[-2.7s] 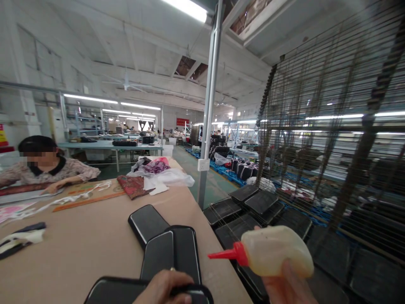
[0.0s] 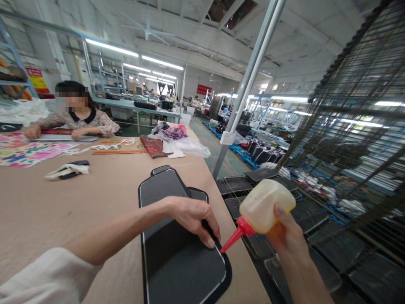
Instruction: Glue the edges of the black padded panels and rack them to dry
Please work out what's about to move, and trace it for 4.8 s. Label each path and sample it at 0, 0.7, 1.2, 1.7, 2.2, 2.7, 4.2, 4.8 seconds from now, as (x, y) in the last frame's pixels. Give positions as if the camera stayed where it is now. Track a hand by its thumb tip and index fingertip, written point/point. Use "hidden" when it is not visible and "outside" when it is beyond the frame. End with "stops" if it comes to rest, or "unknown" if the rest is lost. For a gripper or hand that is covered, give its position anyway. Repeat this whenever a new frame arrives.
glue bottle with red nozzle: (265, 207) (262, 207) (271, 213) (285, 225) (280, 230) (280, 236) (294, 243) (285, 234)
black padded panel: (179, 247) (180, 246) (173, 243) (167, 245) (164, 249) (165, 247) (167, 244) (168, 244)
left hand: (213, 250)/(221, 251) (213, 250)/(222, 251) (210, 240)/(216, 239) (208, 223)/(208, 225) (206, 220)/(205, 223) (206, 217)/(204, 221) (197, 196)/(195, 202) (195, 195)/(191, 201)
right hand: (275, 203)/(270, 192) (273, 205)/(265, 190) (281, 213)/(279, 196) (291, 230)/(300, 214) (284, 235)/(289, 217) (284, 242)/(290, 224) (289, 246)/(298, 240) (286, 234)/(291, 228)

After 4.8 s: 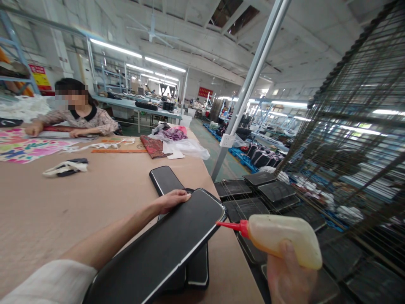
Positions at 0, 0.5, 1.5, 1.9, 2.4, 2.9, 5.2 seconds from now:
glue bottle with red nozzle: (282, 238) (271, 236) (264, 238) (266, 241) (263, 241) (258, 244) hidden
black padded panel: (165, 245) (165, 247) (170, 247) (174, 245) (178, 240) (179, 239) (181, 214)
left hand: (193, 196)/(189, 202) (192, 195)/(189, 201) (193, 191)/(189, 199) (195, 189)/(191, 197) (193, 186)/(190, 193) (189, 185)/(188, 191) (164, 184)/(166, 187)
right hand: (283, 238)/(289, 233) (274, 235)/(281, 226) (267, 240)/(272, 227) (266, 244)/(273, 230) (267, 243)/(272, 231) (260, 244)/(266, 230) unknown

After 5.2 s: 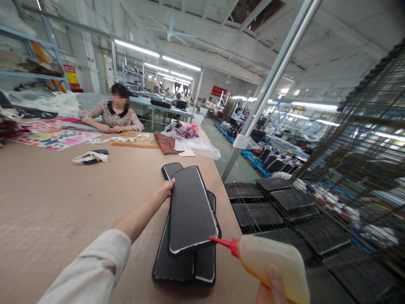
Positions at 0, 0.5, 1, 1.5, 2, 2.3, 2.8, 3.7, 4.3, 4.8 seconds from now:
glue bottle with red nozzle: hidden (268, 253) (240, 239) (237, 239) (246, 245) (304, 242) (299, 236) (302, 250) (305, 255) (302, 252)
black padded panel: (191, 209) (194, 206) (198, 202) (203, 219) (200, 221) (191, 224) (186, 232) (184, 234) (183, 230) (181, 228)

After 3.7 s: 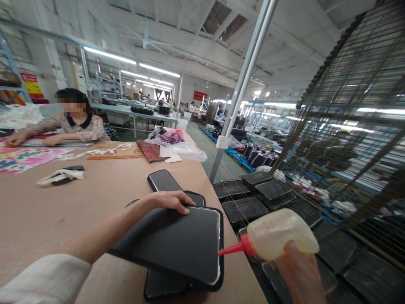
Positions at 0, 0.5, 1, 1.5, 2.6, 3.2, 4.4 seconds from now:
glue bottle with red nozzle: (278, 235) (280, 239) (279, 237) (281, 241) hidden (275, 246) (262, 248)
black padded panel: (171, 243) (169, 239) (168, 238) (166, 233) (167, 246) (170, 244) (179, 241)
left hand: (192, 217)/(200, 217) (190, 216)/(197, 216) (188, 214)/(196, 215) (187, 210)/(192, 210) (188, 208)/(194, 211) (191, 207)/(195, 213) (196, 201)/(195, 206)
right hand: (282, 240)/(284, 221) (288, 244)/(277, 233) (281, 241)/(284, 224) (283, 242)/(285, 228) unknown

